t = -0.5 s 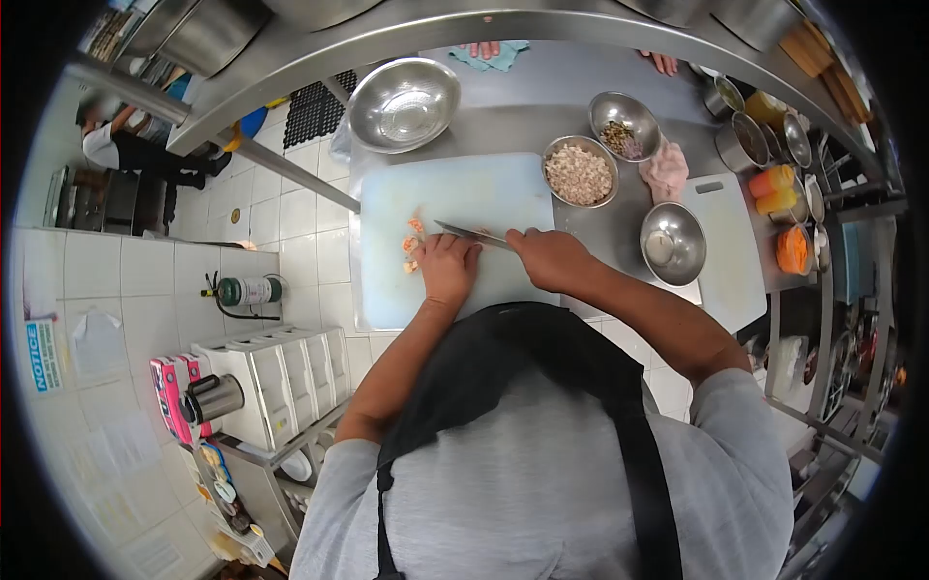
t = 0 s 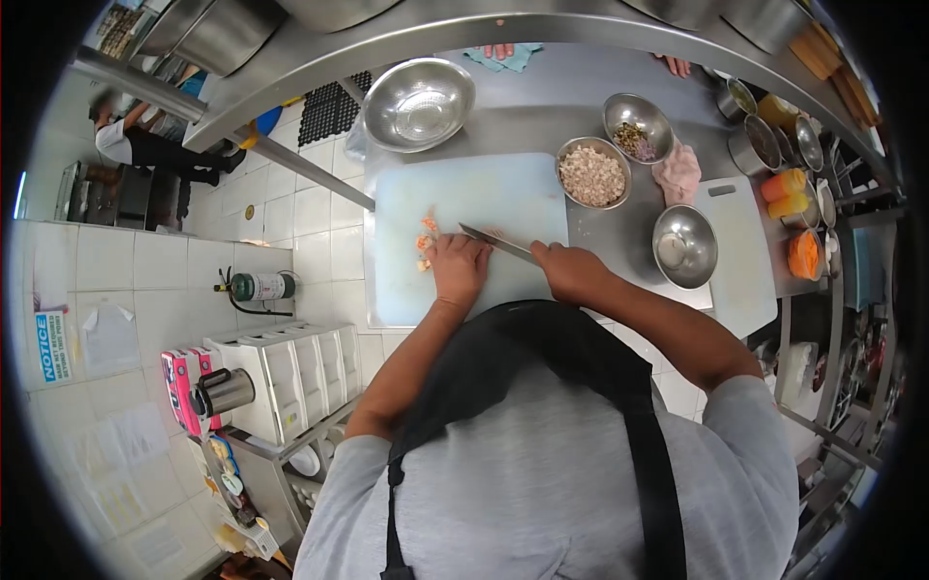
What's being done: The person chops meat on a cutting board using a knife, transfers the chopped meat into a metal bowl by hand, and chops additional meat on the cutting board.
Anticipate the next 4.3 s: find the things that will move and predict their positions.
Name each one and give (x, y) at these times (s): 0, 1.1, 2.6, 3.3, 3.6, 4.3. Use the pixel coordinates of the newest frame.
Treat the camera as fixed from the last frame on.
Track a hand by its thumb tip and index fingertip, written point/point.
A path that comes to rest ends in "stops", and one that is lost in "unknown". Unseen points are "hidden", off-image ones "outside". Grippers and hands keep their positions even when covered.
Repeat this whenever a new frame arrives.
kitchen knife: (504, 245) (527, 244) (498, 237) (504, 244) (499, 243) (514, 248)
left hand: (485, 251)/(483, 247) (483, 243)/(485, 233) (495, 257)/(492, 249) (492, 255)/(490, 250) (493, 256)/(491, 252) (420, 249)/(418, 237)
right hand: (553, 270)/(540, 256) (561, 273)/(562, 258) (548, 264)/(543, 253) (553, 270)/(546, 257) (550, 270)/(543, 256) (560, 281)/(551, 263)

